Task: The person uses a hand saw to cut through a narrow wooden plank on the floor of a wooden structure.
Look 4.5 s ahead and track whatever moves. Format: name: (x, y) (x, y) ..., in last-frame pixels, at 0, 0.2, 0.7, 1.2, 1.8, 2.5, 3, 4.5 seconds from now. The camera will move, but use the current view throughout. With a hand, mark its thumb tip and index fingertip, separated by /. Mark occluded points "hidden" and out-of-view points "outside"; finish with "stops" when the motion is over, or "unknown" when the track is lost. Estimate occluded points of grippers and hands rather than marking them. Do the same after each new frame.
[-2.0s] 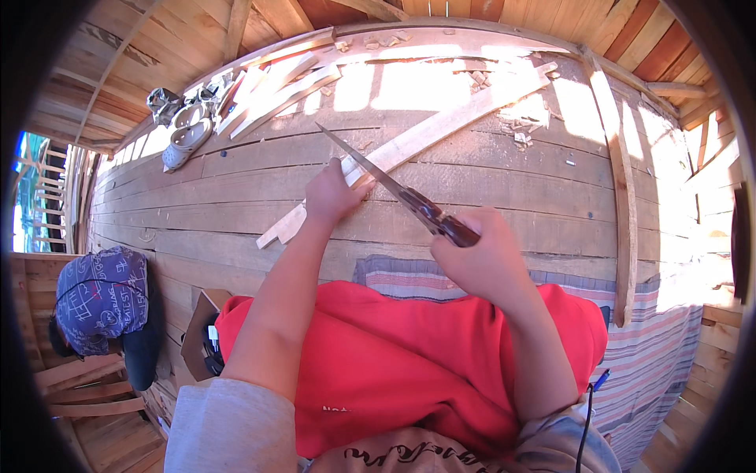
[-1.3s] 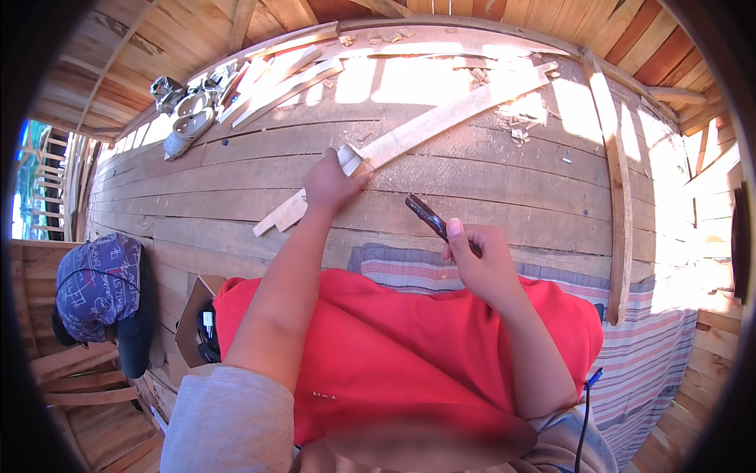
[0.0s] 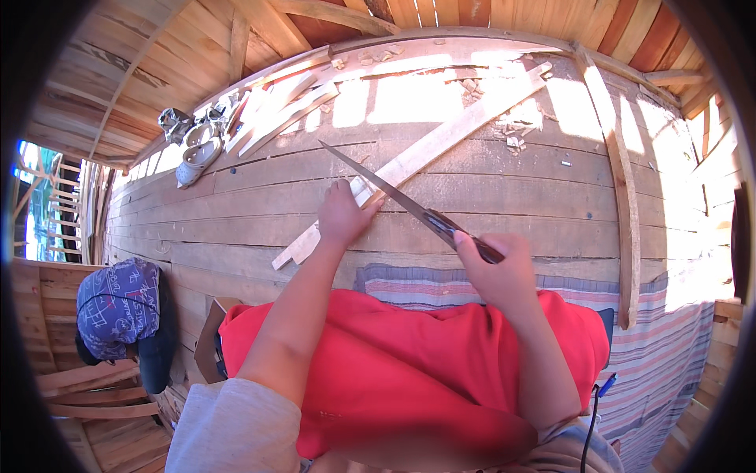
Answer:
hand saw with dark brown handle: (413, 208) (379, 199) (422, 189) (424, 187) (431, 188) (467, 170) (521, 203) (441, 202)
long narrow plank with notched ends: (416, 157) (416, 157) (416, 157) (416, 157) (416, 157) (428, 142) (392, 136) (363, 132)
short pale wooden block: (356, 194) (355, 196) (358, 188) (341, 177) (309, 175) (292, 210) stops
left hand: (379, 205)/(349, 194) (379, 203)/(349, 193) (379, 203)/(348, 185) (354, 177)/(337, 165) (310, 177)/(303, 176) (357, 230)/(340, 197) (327, 205)/(315, 182) (328, 188)/(310, 161)
right hand: (459, 241)/(476, 269) (397, 234)/(419, 255) (468, 198)/(475, 232) (470, 196)/(476, 228) (476, 189)/(478, 222) (507, 183)/(504, 198) (608, 237)/(622, 255) (499, 209)/(520, 216)

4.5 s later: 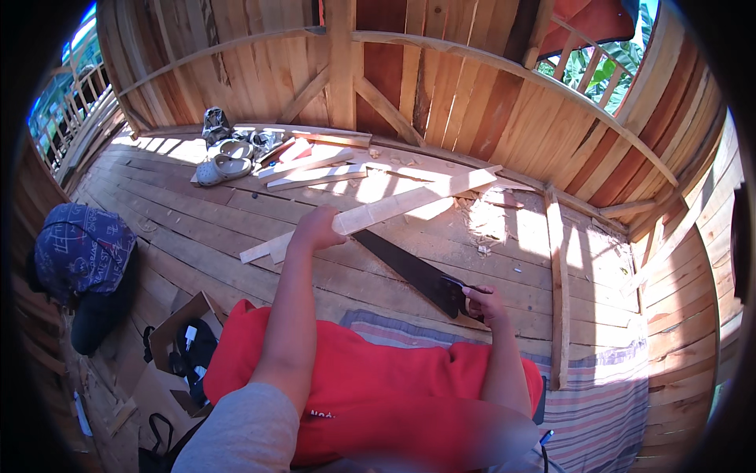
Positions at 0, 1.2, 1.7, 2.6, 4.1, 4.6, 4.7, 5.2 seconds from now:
hand saw with dark brown handle: (423, 277) (453, 266) (421, 291) (433, 272) (544, 256) (479, 241) (467, 240) (461, 248)
long narrow plank with notched ends: (384, 209) (394, 208) (396, 208) (403, 209) (413, 237) stops
short pale wooden block: (280, 252) (280, 252) (280, 252) (280, 252) (280, 252) (280, 252) (280, 252) (321, 251)
left hand: (344, 240)/(337, 215) (354, 241)/(344, 216) (362, 243)/(349, 225) (353, 243)/(345, 220) (364, 275)/(356, 259) (339, 233)/(322, 213) (320, 229)/(302, 211) (326, 252)/(314, 241)
right hand: (464, 289)/(478, 296) (489, 278)/(500, 292) (470, 294)/(487, 299) (471, 279)/(482, 291) (559, 274)/(557, 287) (494, 261)/(495, 273) (483, 263)/(484, 274) (476, 270)/(478, 282)

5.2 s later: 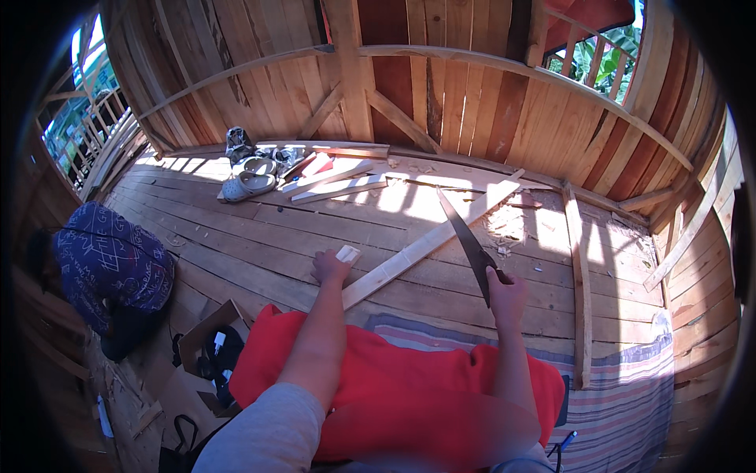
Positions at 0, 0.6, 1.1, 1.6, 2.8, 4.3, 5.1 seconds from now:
hand saw with dark brown handle: (472, 248) (456, 249) (442, 255) (413, 260) (402, 256) stops
short pale wooden block: (340, 261) (383, 254) (391, 265) (394, 258) (385, 245) (397, 235) (394, 232)
left hand: (345, 262)/(333, 252) (382, 264)/(372, 246) (391, 281)/(375, 264) (390, 281)/(374, 266) (379, 276)/(363, 261) stops
right hand: (488, 269)/(491, 281) (476, 268)/(480, 277) (464, 273)/(466, 286) (432, 281)/(441, 297) (423, 280)/(431, 297) (416, 300)/(424, 309) (422, 299)/(431, 310)

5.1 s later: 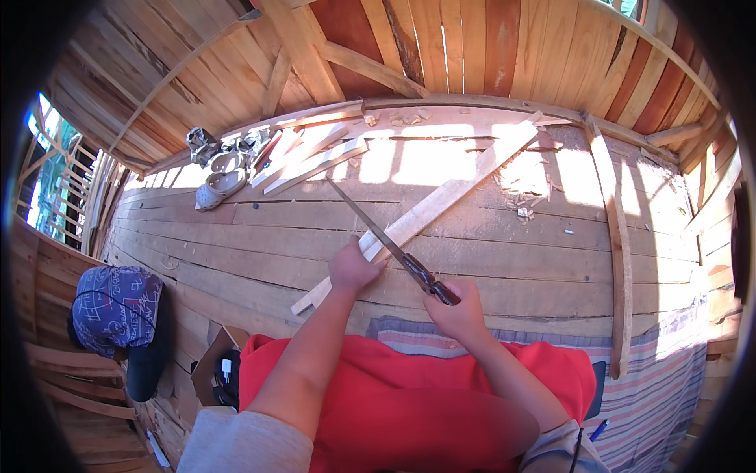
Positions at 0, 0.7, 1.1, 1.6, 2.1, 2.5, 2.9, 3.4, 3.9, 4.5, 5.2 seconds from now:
hand saw with dark brown handle: (395, 250) (425, 278) (416, 279) (427, 284) (428, 282) (428, 283) (413, 269) (415, 272) (431, 285) (399, 252) (447, 276)
right hand: (432, 300)/(444, 312) (466, 332)/(478, 341) (457, 333)/(474, 341) (464, 336)/(481, 346) (466, 337)/(483, 348) (466, 335)/(482, 346) (455, 320)/(470, 329) (462, 328)/(480, 339) (472, 339)/(492, 349) (444, 303)/(458, 311) (499, 322)/(517, 328)

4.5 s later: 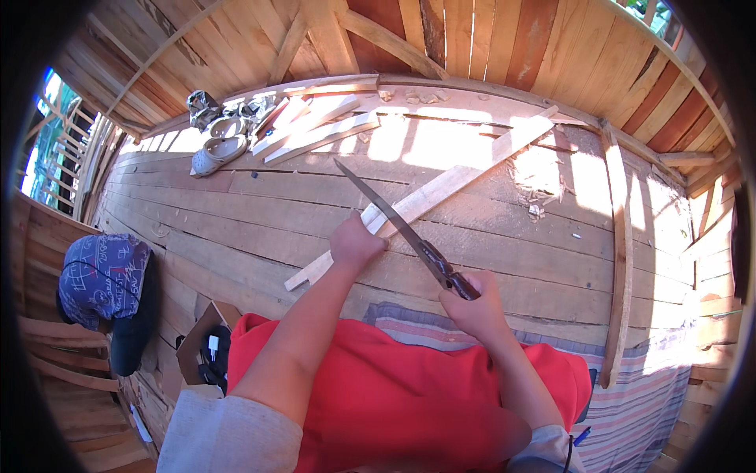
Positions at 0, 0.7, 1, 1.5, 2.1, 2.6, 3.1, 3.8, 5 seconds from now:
hand saw with dark brown handle: (411, 236) (461, 269) (432, 249) (451, 262) (423, 240) (422, 241) (446, 258) (432, 259) (450, 261)
left hand: (383, 245)/(361, 226) (384, 240)/(362, 220) (380, 241)/(359, 220) (388, 238)/(357, 221) (398, 231)/(363, 219) (390, 229)/(357, 218) (384, 231)/(350, 218) stops
right hand: (453, 296)/(467, 306) (509, 322)/(526, 330) (478, 301)/(494, 308) (498, 311)/(516, 319) (456, 293)/(473, 302) (460, 295)/(477, 303) (504, 310)/(518, 312) (445, 319)/(469, 329) (487, 270)/(487, 300)

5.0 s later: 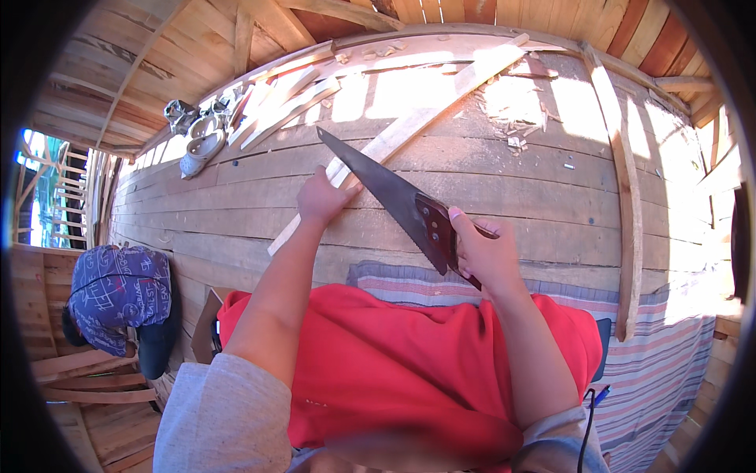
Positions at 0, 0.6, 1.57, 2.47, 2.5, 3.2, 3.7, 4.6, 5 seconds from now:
hand saw with dark brown handle: (408, 207) (398, 222) (399, 207) (419, 183) (418, 184) (376, 194) (374, 189) (386, 203) (395, 196)
right hand: (452, 211)/(458, 245) (436, 262)/(463, 291) (444, 248)/(471, 271) (467, 228)/(492, 256) (467, 227)/(493, 256) (415, 229)/(441, 251) (417, 225)/(438, 248) (425, 240)/(449, 269) (454, 196)/(468, 231)

